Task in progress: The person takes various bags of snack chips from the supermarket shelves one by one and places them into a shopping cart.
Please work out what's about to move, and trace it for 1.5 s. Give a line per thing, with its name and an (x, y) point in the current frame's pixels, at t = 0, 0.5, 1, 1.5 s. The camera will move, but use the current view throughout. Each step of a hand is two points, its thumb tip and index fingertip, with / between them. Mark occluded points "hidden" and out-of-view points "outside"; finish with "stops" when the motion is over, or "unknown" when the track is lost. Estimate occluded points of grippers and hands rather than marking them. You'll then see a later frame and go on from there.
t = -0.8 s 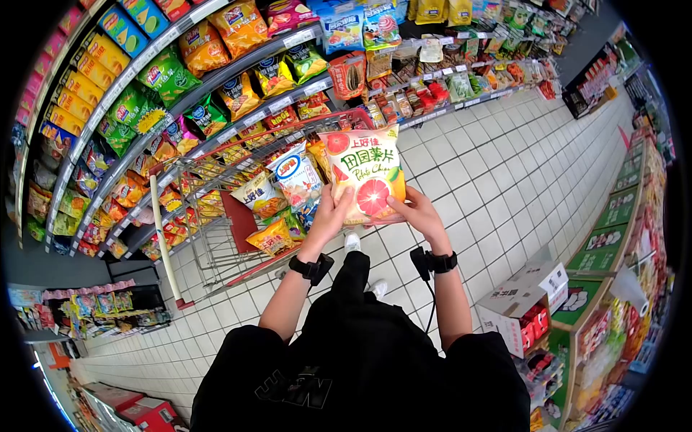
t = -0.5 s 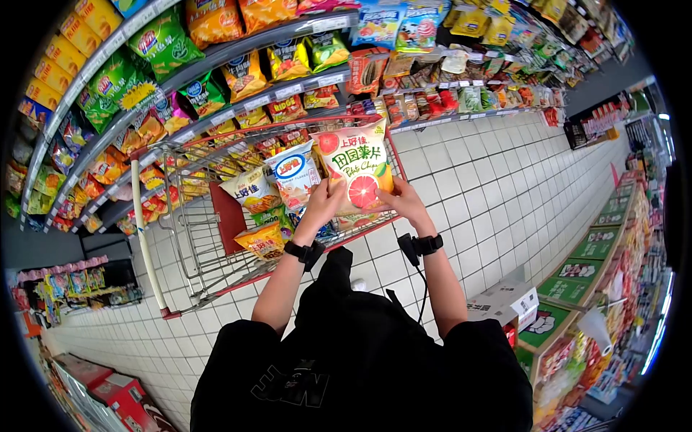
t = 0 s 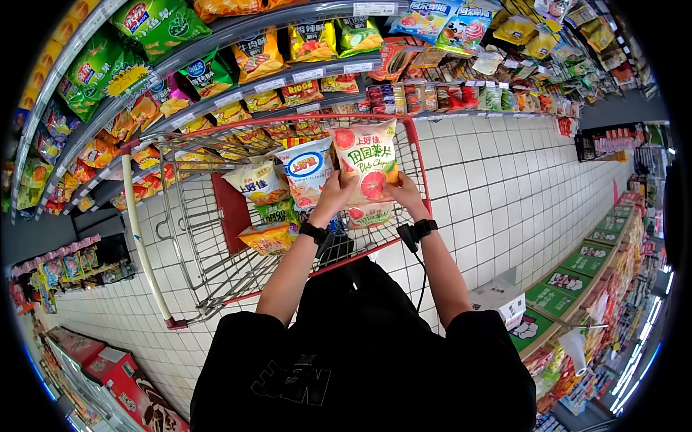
pink grapefruit potato chip bag: (368, 163) (367, 164) (376, 175) (429, 267)
left hand: (358, 173)/(348, 169) (353, 175)/(342, 168) (356, 186)/(348, 177) (376, 321)/(375, 308)
right hand: (382, 179)/(389, 174) (379, 179)/(385, 173) (390, 180)/(392, 171) (453, 257)/(427, 252)

